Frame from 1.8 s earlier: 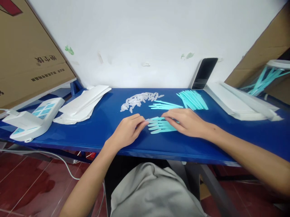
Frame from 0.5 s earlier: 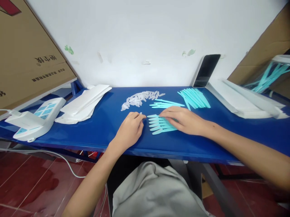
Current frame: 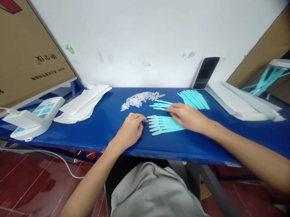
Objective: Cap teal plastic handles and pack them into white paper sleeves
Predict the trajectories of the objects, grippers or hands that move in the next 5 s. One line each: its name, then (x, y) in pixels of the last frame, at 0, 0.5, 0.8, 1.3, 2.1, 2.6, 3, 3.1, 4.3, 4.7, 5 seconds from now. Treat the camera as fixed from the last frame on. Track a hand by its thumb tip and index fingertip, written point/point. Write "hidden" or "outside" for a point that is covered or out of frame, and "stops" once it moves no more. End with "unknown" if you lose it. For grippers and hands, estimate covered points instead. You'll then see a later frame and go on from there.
teal plastic handle: (167, 110) (172, 111) (172, 110) (166, 116) (165, 116) (165, 119) (166, 112) (166, 114) (167, 115) (167, 115) hidden
teal plastic handle: (163, 105) (163, 105) (163, 105) (163, 105) (163, 105) (163, 105) (163, 105) (163, 105) (170, 111) (169, 110) (168, 114)
translucent plastic cap: (145, 121) (142, 121) (143, 120) (148, 117) (149, 118) (154, 120) (155, 112) (153, 113) (154, 115) (154, 115) hidden
translucent plastic cap: hidden hidden hidden hidden hidden hidden (124, 106) (123, 107) (141, 121) (143, 120) (144, 116)
left hand: (140, 122)/(148, 120) (143, 121)/(144, 120) (142, 118)/(143, 121) (146, 120)/(149, 115) (148, 121)/(145, 125) (152, 123)/(152, 121) (139, 118)/(135, 110) (137, 117)/(133, 110) (140, 121)/(145, 118) (141, 119)/(141, 121) (145, 120)/(141, 126)
right hand: (172, 114)/(165, 112) (176, 112)/(169, 111) (175, 112)/(169, 111) (169, 116)/(163, 116) (170, 116)/(164, 115) (165, 120)/(158, 119) (168, 117)/(160, 114) (167, 119)/(160, 116) (176, 112)/(168, 110) (172, 111)/(168, 111) (169, 117)/(166, 116)

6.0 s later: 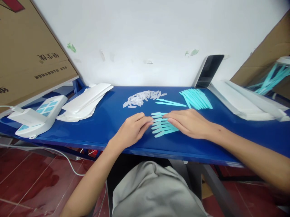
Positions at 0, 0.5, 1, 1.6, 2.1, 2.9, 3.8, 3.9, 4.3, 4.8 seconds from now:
teal plastic handle: (168, 119) (164, 122) (167, 118) (169, 113) (169, 113) (169, 113) hidden hidden hidden hidden
teal plastic handle: (170, 104) (170, 104) (170, 104) (169, 107) (170, 104) (172, 107) (168, 116) stops
translucent plastic cap: (153, 121) (156, 123) (155, 120) (157, 113) (157, 113) (157, 113) hidden hidden hidden hidden
translucent plastic cap: hidden hidden hidden hidden hidden (140, 111) (150, 117) (150, 117) (151, 116) (153, 118)
left hand: (151, 123)/(153, 122) (157, 127)/(155, 123) (152, 122)/(148, 124) (147, 120)/(144, 108) (143, 118)/(139, 109) (141, 113)/(141, 112) (151, 117)/(149, 116) (151, 117)/(149, 116) (151, 117)/(150, 116) (154, 121)/(152, 118)
right hand: (169, 120)/(164, 121) (163, 124)/(164, 124) (167, 119)/(163, 114) (173, 109)/(165, 105) (174, 110)/(166, 106) (177, 108)/(169, 106) (169, 118)/(164, 114) stops

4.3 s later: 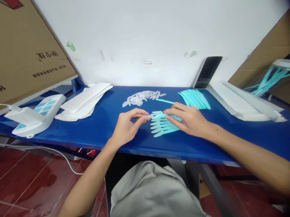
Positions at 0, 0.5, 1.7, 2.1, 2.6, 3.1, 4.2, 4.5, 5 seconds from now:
teal plastic handle: (166, 116) (167, 115) (165, 119) (165, 120) (166, 122) (169, 120) hidden hidden hidden
translucent plastic cap: (150, 116) (152, 118) (154, 123) (155, 123) (158, 123) (157, 123) hidden hidden hidden
translucent plastic cap: hidden hidden hidden hidden hidden hidden hidden (140, 101) (151, 107)
left hand: (150, 117)/(149, 116) (153, 121)/(151, 118) (150, 124)/(157, 121) (151, 125)/(159, 122) (155, 127)/(161, 124) (155, 126)/(158, 124) (142, 97)/(143, 98) (141, 103)/(143, 103) (149, 106)/(149, 107)
right hand: (168, 117)/(163, 114) (169, 117)/(165, 114) (170, 119)/(163, 115) (168, 121)/(163, 119) (167, 123)/(162, 121) (171, 121)/(162, 120) (175, 104)/(169, 102) (176, 105)/(172, 107) (176, 100)/(170, 99)

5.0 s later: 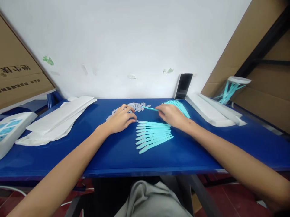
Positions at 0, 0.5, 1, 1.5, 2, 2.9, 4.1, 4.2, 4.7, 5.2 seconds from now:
teal plastic handle: (157, 110) (155, 110) (154, 113) (153, 114) (153, 116) (154, 116) hidden hidden hidden hidden
translucent plastic cap: (137, 121) (136, 116) (139, 112) (140, 114) (141, 115) (144, 115) hidden hidden hidden hidden
left hand: (135, 120)/(136, 120) (135, 117)/(134, 118) (136, 114)/(136, 114) (138, 115)/(137, 116) (139, 114)/(136, 120) (131, 110)/(123, 119) (145, 128)/(147, 119) (147, 133)/(147, 118) (147, 151)/(150, 120) (144, 149)/(149, 118)
right hand: (160, 112)/(155, 111) (156, 111)/(153, 112) (156, 114)/(155, 115) (155, 115)/(153, 115) (156, 117)/(152, 116) (156, 118)/(151, 116) (153, 140)/(146, 122) (155, 146)/(146, 122) (151, 147)/(145, 123) (149, 144)/(145, 123)

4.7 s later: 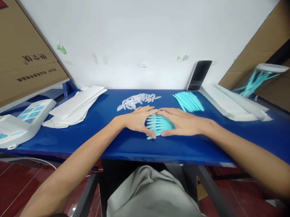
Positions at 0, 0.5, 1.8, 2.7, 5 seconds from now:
bunch of capped teal handles: (162, 125) (161, 123) (161, 121) (161, 118) (172, 109)
left hand: (156, 139)/(159, 110) (154, 137)/(159, 109) (155, 130)/(157, 115) (157, 124)/(153, 120) unknown
right hand: (161, 136)/(155, 113) (159, 133)/(155, 113) (160, 130)/(154, 113) (164, 125)/(164, 122) (162, 112)/(173, 115)

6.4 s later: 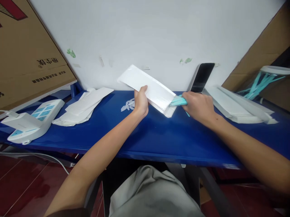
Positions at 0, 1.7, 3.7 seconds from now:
bunch of capped teal handles: (182, 101) (180, 90) hidden
white paper sleeve: (148, 90) (124, 115) outside
left hand: (146, 85)/(145, 83) (153, 100)/(158, 88) (128, 85)/(125, 83)
right hand: (184, 100)/(185, 103) (168, 105)/(173, 101) outside

